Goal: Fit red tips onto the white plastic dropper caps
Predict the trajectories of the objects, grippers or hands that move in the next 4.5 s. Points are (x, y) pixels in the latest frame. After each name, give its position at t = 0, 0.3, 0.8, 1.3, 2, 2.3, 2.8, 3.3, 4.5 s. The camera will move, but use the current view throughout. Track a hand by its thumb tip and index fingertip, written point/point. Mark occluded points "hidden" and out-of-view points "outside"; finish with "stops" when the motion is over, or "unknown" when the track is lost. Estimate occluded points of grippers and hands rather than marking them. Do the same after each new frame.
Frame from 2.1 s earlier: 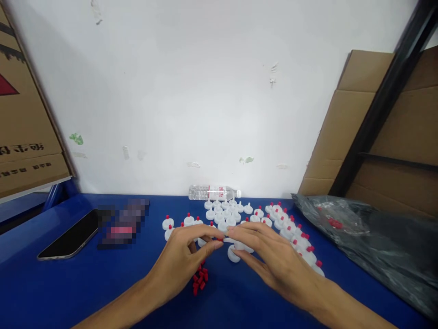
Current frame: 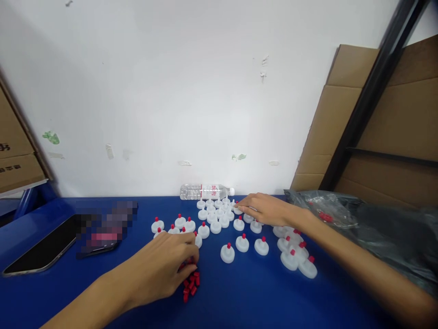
white plastic dropper cap: hidden (241, 206) (243, 200) (224, 224) (215, 234) (207, 234) (215, 240) (243, 190) hidden
small red tip: hidden (191, 261) (202, 243) (202, 231) (202, 234) (201, 235) (205, 239) (240, 183) hidden
left hand: (191, 265)/(194, 272) (191, 262)/(195, 268) (198, 247)/(201, 248) (198, 233)/(207, 227) (200, 238)/(207, 228) (194, 238)/(200, 250) (202, 242)/(204, 257) (197, 245)/(217, 236) (197, 286)/(203, 283)
right hand: (239, 209)/(240, 213) (241, 199)/(247, 209) (245, 197)/(245, 205) (232, 231)/(209, 217) (220, 247)/(205, 228) (223, 249)/(201, 241) (231, 250)/(204, 255) (242, 189)/(237, 194) (236, 208)/(228, 216)

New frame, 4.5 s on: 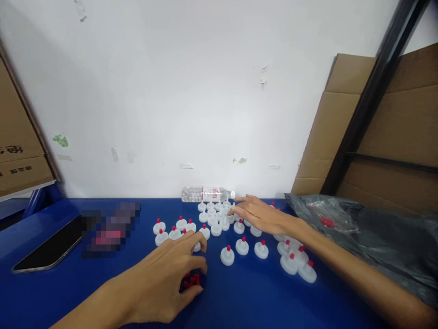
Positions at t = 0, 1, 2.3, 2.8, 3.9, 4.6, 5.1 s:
white plastic dropper cap: hidden (239, 208) (215, 242) hidden (233, 212) (233, 220) (232, 221)
small red tip: (196, 279) (203, 242) (205, 242) hidden hidden (233, 214) hidden
left hand: (197, 287)/(203, 284) (201, 244)/(205, 244) (205, 244)/(213, 245) (205, 240)/(207, 267) (201, 271)/(200, 277) (200, 270)/(203, 274) (200, 266)/(206, 273)
right hand: (236, 211)/(229, 219) (239, 202)/(237, 208) (217, 254)/(206, 244) (218, 254)/(204, 242) (234, 208)/(233, 211) (233, 213)/(231, 215) (229, 215)/(226, 213)

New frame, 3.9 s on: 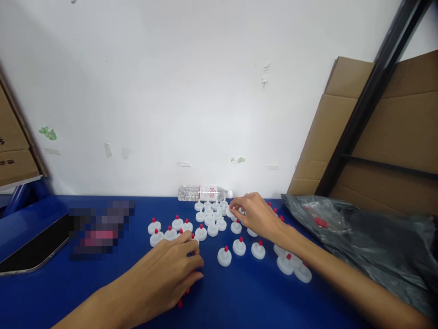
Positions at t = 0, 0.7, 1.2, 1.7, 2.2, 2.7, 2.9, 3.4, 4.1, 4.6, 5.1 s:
white plastic dropper cap: (231, 212) (230, 220) (230, 222) hidden hidden hidden hidden hidden hidden hidden hidden
white plastic dropper cap: (222, 225) (222, 225) (222, 225) (228, 223) (216, 238) (217, 243) (216, 246) (214, 230) (225, 227) hidden hidden
small red tip: hidden hidden hidden hidden (204, 244) (202, 242) (204, 246) (207, 238) (227, 221) hidden hidden
left hand: (198, 272)/(197, 279) (197, 271)/(200, 275) (197, 267)/(202, 274) (196, 255)/(206, 263) (197, 241)/(206, 247) (202, 241)/(201, 252) (204, 243)/(196, 263) (201, 248)/(202, 252) (187, 262)/(182, 269) (180, 254)/(181, 268) (181, 261)/(178, 272)
right hand: (232, 208)/(231, 211) (231, 213)/(228, 215) (227, 215)/(224, 213) (223, 225)/(228, 223) (217, 253)/(203, 228) (214, 261)/(213, 239) (216, 265)/(213, 251) (223, 239)/(209, 236) (228, 222)/(227, 228) (215, 244)/(208, 229) (216, 247)/(209, 235)

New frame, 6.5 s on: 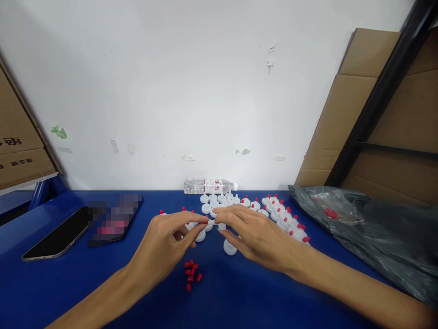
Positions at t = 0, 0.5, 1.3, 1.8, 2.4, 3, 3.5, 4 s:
white plastic dropper cap: hidden hidden hidden hidden (231, 198) (230, 186) (213, 209) (208, 213)
small red tip: (207, 222) (207, 227) (220, 210) (218, 214) stops
left hand: (204, 225)/(210, 222) (202, 228)/(207, 239) (183, 252)/(182, 256) unknown
right hand: (224, 233)/(213, 225) (231, 237)/(217, 240) (225, 224)/(219, 219) (230, 207)/(229, 214) (230, 192)/(240, 205) (223, 186)/(223, 183) (209, 222)/(199, 191) (203, 225)/(194, 210)

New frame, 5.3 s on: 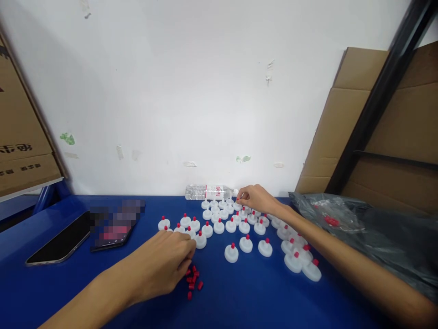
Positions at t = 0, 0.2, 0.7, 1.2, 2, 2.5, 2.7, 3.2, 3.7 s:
white plastic dropper cap: hidden hidden hidden (231, 200) (221, 211) (220, 206) (223, 205) (216, 216) (208, 221)
small red tip: hidden hidden (200, 234) (198, 223) (197, 223) (196, 216) (196, 218) (204, 223) (199, 222)
left hand: (185, 256)/(185, 267) (189, 251)/(190, 260) (195, 234)/(198, 239) (196, 225)/(198, 227) (196, 225)/(199, 225) (195, 219)/(199, 218) (195, 219)/(199, 217) (200, 225)/(209, 220) (195, 224)/(199, 235)
right hand: (237, 202)/(237, 199) (235, 203)/(236, 200) (229, 205)/(231, 210) (228, 196)/(231, 197) (217, 220)/(209, 213) (217, 212)/(212, 202) (220, 213)/(213, 206) (219, 223)/(195, 202) (213, 229)/(192, 211)

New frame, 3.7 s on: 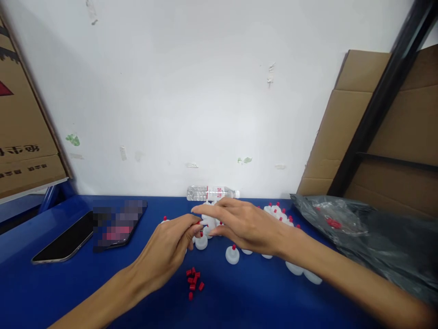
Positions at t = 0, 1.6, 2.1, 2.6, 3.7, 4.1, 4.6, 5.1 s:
white plastic dropper cap: (209, 222) hidden (234, 211) (234, 211) hidden hidden hidden hidden
white plastic dropper cap: hidden (227, 216) (227, 216) (227, 216) (225, 211) (226, 205) (215, 225) (209, 226)
small red tip: hidden hidden hidden hidden (195, 267) (198, 229) (202, 228) (201, 226)
left hand: (196, 224)/(200, 235) (196, 254)/(192, 265) (196, 254)/(191, 267) (193, 261)/(196, 270) (193, 269)/(196, 274) (197, 232)/(199, 233) (200, 230)/(207, 226) (198, 225)/(200, 240)

